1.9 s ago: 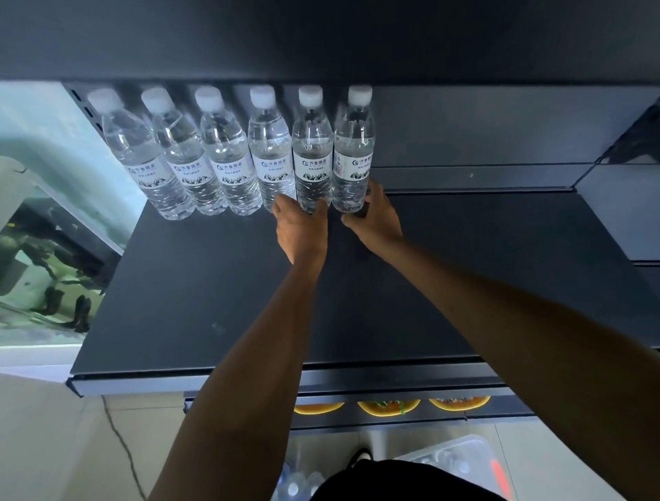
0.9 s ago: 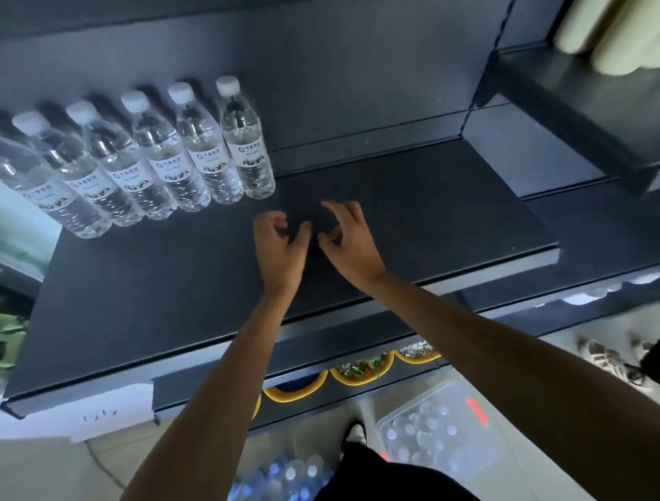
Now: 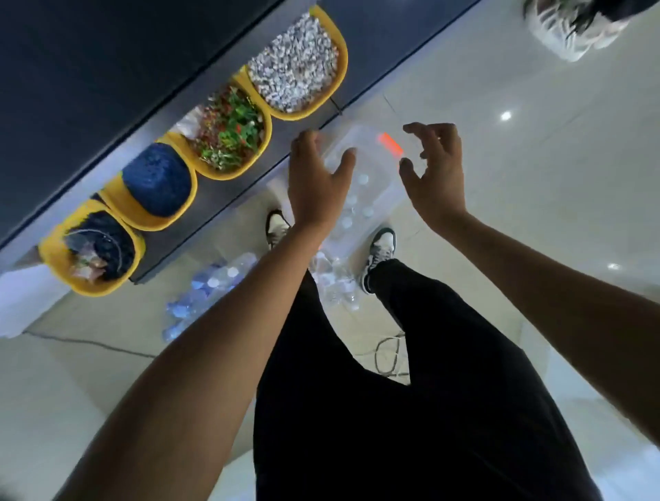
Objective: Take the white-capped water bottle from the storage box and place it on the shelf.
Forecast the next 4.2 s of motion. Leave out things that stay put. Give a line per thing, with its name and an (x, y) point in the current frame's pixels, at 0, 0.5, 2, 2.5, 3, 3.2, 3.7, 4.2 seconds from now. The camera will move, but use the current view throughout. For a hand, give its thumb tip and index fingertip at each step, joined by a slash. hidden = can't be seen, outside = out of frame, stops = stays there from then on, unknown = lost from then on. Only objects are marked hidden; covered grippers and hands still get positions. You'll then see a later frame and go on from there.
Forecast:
white-capped water bottle: hidden (343, 183) outside hidden hidden hidden hidden hidden
white-capped water bottle: hidden (360, 180) outside hidden hidden hidden hidden hidden
left hand: (349, 150)/(323, 144) (354, 185)/(337, 169) unknown
right hand: (409, 161)/(408, 129) (367, 186)/(373, 166) outside unknown

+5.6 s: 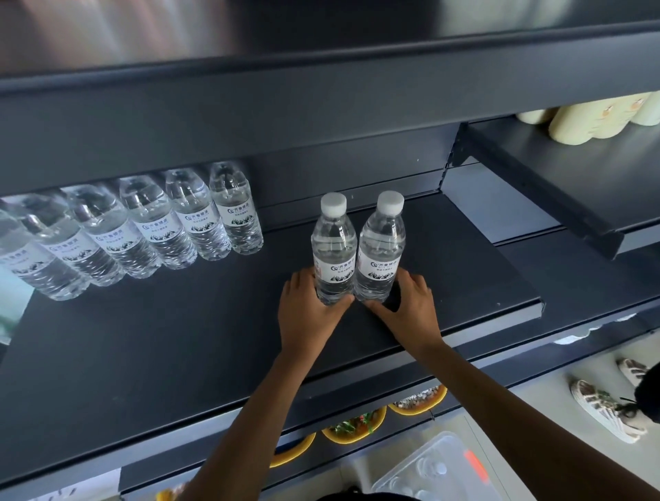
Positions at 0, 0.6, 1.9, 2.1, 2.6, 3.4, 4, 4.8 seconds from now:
white-capped water bottle: (333, 251) (283, 210) (270, 199) stops
white-capped water bottle: (381, 249) (319, 211) (304, 192) stops
white-capped water bottle: hidden hidden hidden hidden hidden (452, 476) (437, 464) (561, 461)
white-capped water bottle: hidden hidden hidden hidden hidden hidden (437, 498) outside
left hand: (350, 298)/(324, 282) (300, 237)/(277, 254) (282, 231)/(278, 254) (319, 244)/(313, 265) (502, 408)/(501, 418) (457, 500)/(445, 476) (444, 473)/(432, 457) (580, 476)/(556, 448)
right hand: (369, 299)/(387, 267) (312, 250)/(330, 231) (319, 243)/(336, 222) (342, 269)/(350, 242) (518, 392)/(515, 380) outside (434, 499)/(438, 484) (590, 495)/(592, 482)

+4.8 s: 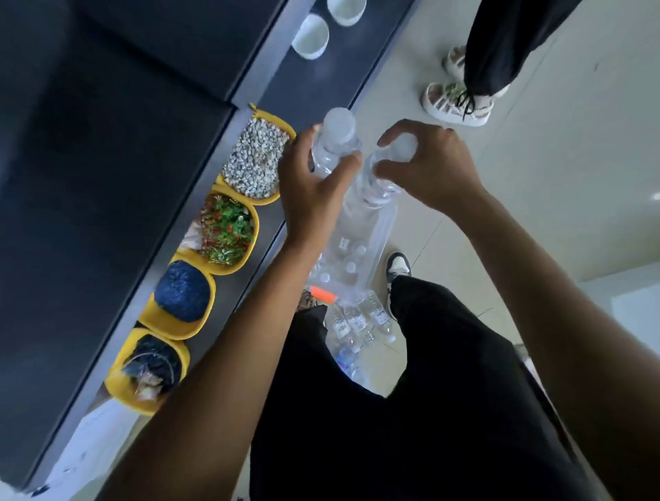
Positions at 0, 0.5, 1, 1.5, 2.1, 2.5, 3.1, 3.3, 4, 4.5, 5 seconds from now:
white-capped water bottle: (336, 150) hidden hidden hidden hidden hidden hidden hidden outside outside outside

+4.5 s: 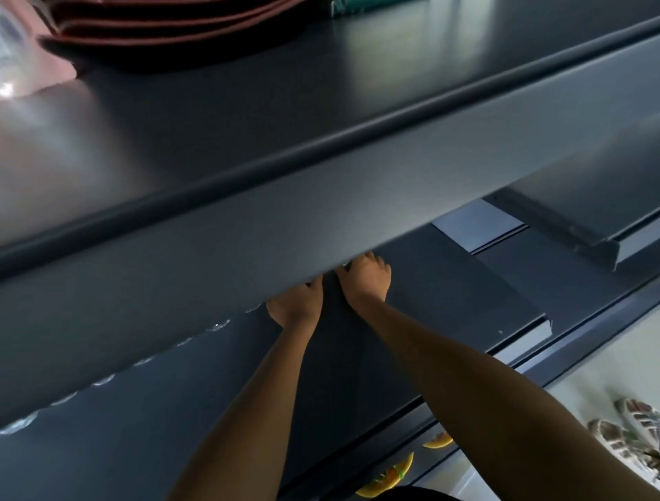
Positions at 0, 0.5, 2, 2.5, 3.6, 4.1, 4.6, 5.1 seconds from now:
white-capped water bottle: (337, 243) (335, 239) hidden hidden hidden (339, 227) stops
white-capped water bottle: hidden hidden hidden outside outside outside outside (406, 303)
white-capped water bottle: hidden hidden outside outside outside outside outside (470, 303)
left hand: (314, 268)/(305, 288) (317, 268)/(303, 291) outside outside outside outside outside/(658, 296) (411, 246)/(388, 250)
right hand: (337, 262)/(351, 250) (336, 270)/(357, 233) outside outside outside/(659, 500) outside outside (418, 250)/(424, 241)

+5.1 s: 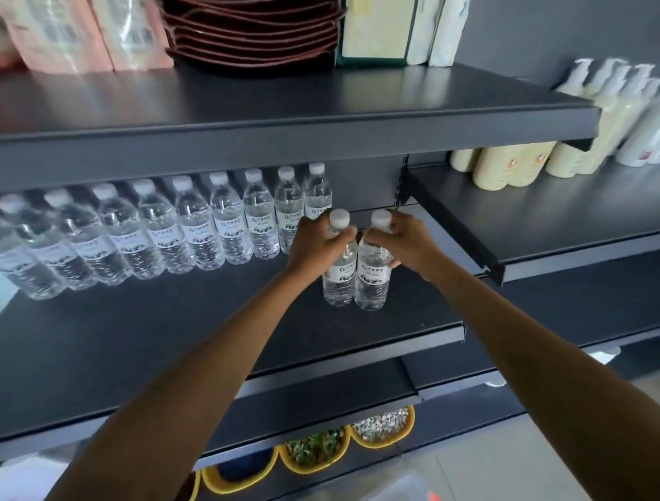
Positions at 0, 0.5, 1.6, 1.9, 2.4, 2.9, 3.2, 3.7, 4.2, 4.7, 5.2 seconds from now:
white-capped water bottle: (339, 260) (341, 255) (340, 217) (345, 219) (346, 220) (347, 215) (344, 205) stops
white-capped water bottle: (374, 263) (370, 255) (364, 210) (368, 214) (373, 218) (372, 211) (370, 202) stops
left hand: (356, 227)/(346, 232) (348, 296)/(332, 276) (352, 245)/(325, 243) (355, 239)/(331, 241) (351, 233)/(332, 244) (354, 230)/(318, 238) (357, 230)/(317, 239) (348, 270)/(342, 280) outside outside outside
right hand: (365, 235)/(371, 230) (370, 254)/(389, 233) (356, 238)/(371, 227) (360, 235)/(369, 227) (375, 237)/(390, 224) (367, 243)/(378, 217) (363, 246)/(389, 220) (381, 308)/(389, 278) outside outside outside

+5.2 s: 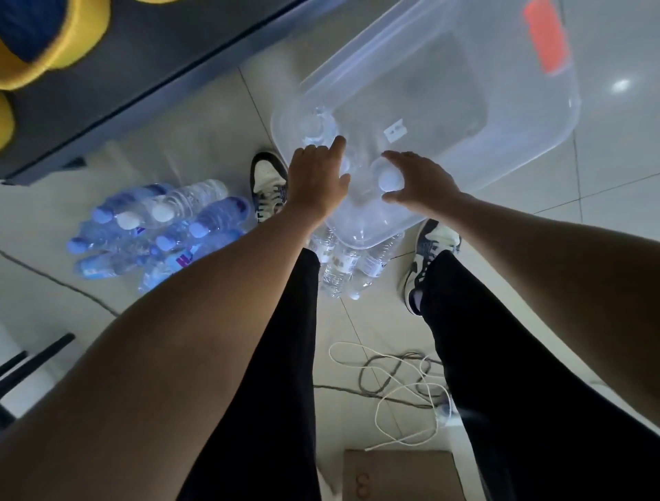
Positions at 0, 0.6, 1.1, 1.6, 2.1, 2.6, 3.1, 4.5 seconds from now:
white-capped water bottle: (339, 165) (345, 28) hidden hidden hidden hidden hidden hidden
white-capped water bottle: (388, 178) (604, 9) hidden hidden hidden hidden hidden hidden
left hand: (342, 170)/(334, 145) (390, 9)/outside unknown
right hand: (384, 194)/(385, 150) (474, 112)/outside unknown

